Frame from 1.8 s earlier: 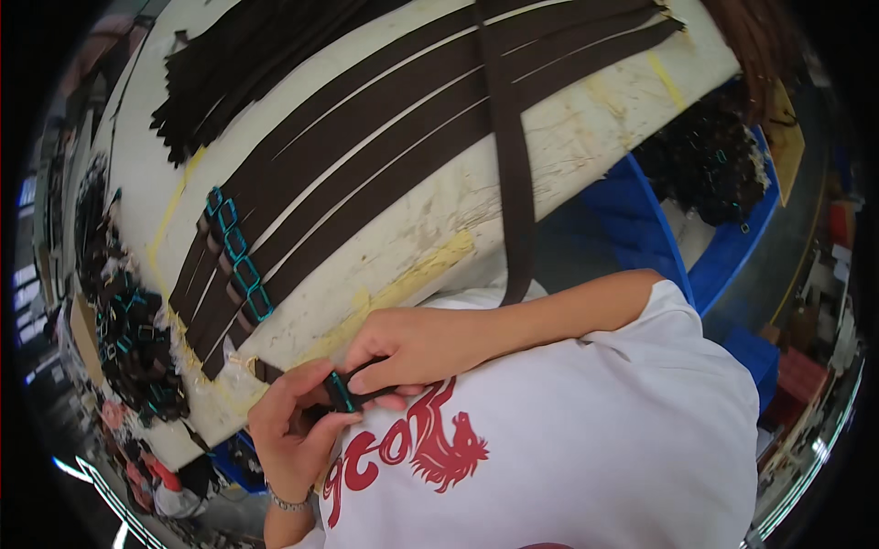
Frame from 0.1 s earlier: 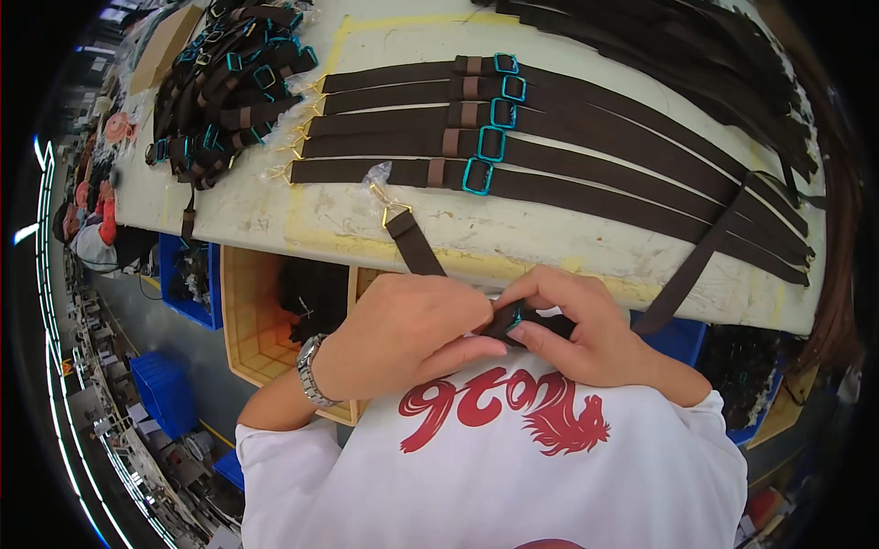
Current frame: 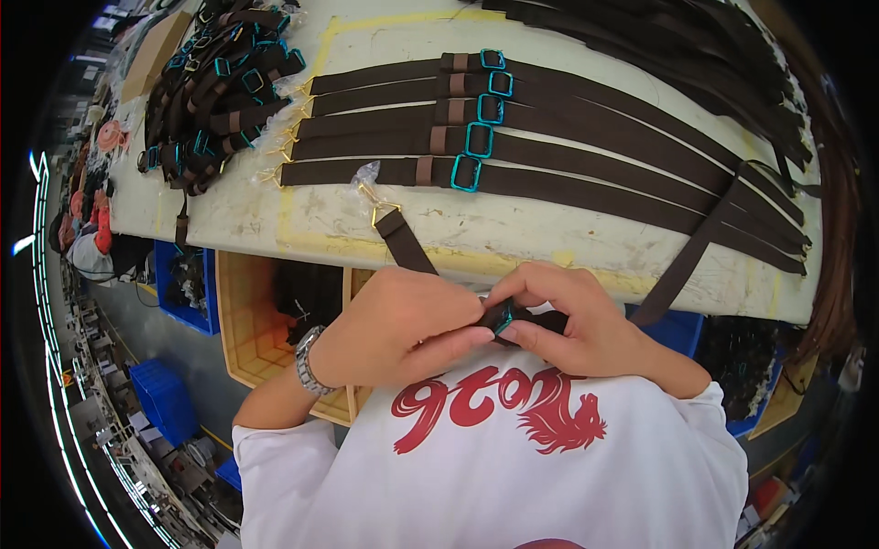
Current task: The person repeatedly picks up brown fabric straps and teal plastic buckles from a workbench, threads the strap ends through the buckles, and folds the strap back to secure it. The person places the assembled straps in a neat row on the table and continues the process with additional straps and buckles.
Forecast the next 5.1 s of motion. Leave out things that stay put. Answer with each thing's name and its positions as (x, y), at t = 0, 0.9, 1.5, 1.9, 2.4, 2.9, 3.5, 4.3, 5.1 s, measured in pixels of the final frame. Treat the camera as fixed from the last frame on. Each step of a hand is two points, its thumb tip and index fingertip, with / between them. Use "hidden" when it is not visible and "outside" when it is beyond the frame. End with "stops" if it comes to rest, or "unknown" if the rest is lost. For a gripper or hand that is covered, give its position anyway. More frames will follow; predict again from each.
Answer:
brown fabric strap with gold clasp: (538, 321) (531, 147) (507, 278) (510, 300) (514, 310) (519, 313) (532, 308) (528, 330) (535, 331)
teal buckle: (504, 320) (597, 206) (489, 281) (485, 308) (492, 320) (497, 322) (500, 316) (486, 334) (497, 338)
left hand: (478, 338)/(450, 330) (397, 75)/(475, 113) (415, 304)/(428, 306) (442, 295)/(445, 292) (463, 322)/(463, 331) (472, 323)/(470, 331) (477, 321)/(473, 338) (469, 345)/(469, 354) (481, 335)/(478, 355)
right hand: (505, 338)/(498, 307) (600, 217)/(577, 140) (512, 299)/(510, 246) (510, 319)/(496, 295) (498, 324)/(479, 317) (507, 319)/(489, 321) (521, 330)/(497, 285) (502, 369)/(477, 307) (510, 370)/(493, 315)

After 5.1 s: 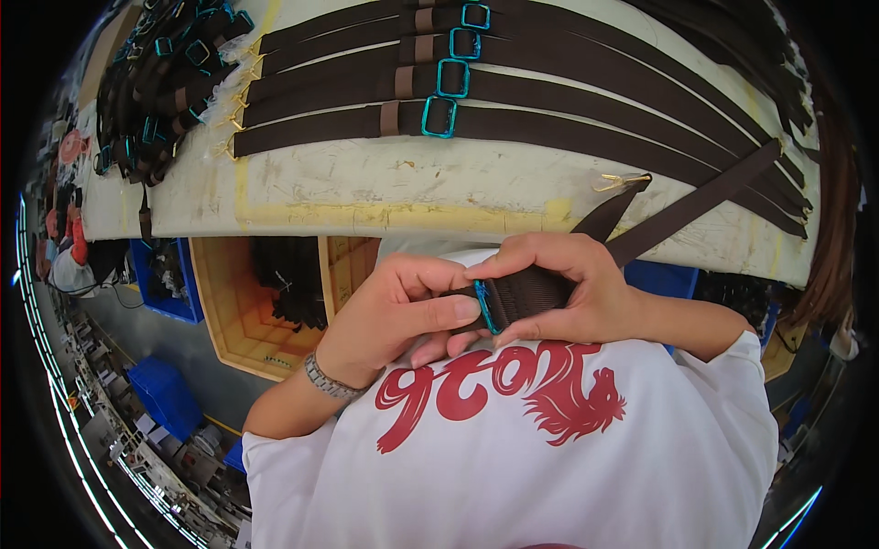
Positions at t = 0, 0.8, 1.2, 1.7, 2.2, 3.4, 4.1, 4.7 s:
brown fabric strap with gold clasp: (530, 295) (528, 292) (525, 284) (501, 297) (497, 228) (496, 158) (504, 167) (522, 175)
teal buckle: (486, 305) (483, 303) (478, 297) (452, 337) hidden (459, 247) (471, 233) (469, 255)
left hand: (468, 303)/(466, 326) (465, 301)/(466, 313) (451, 277)/(462, 237) (513, 301)/(510, 271) (453, 192)/(459, 187) (485, 133)/(490, 132) (500, 179)/(498, 178) (508, 201)/(503, 211)
right hand: (504, 340)/(480, 279) (503, 333)/(482, 274) (495, 335)/(476, 268) (485, 369)/(468, 310) (532, 173)/(481, 142) (506, 114)/(459, 117) (514, 105)/(499, 109) (541, 76)/(486, 99)

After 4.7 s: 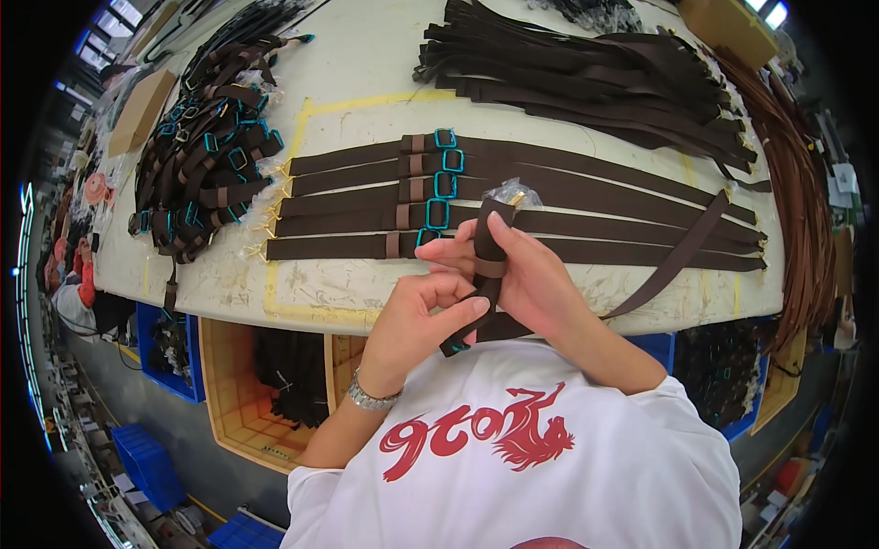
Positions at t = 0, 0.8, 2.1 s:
brown fabric strap with gold clasp: (488, 285) (473, 281) (494, 370)
teal buckle: (453, 346) (445, 321) (496, 390)
left hand: (480, 305)/(478, 313) (466, 286)/(466, 278) (410, 349)/(413, 330)
right hand: (496, 212)/(460, 233) (469, 229)/(446, 240) (442, 370)/(447, 367)

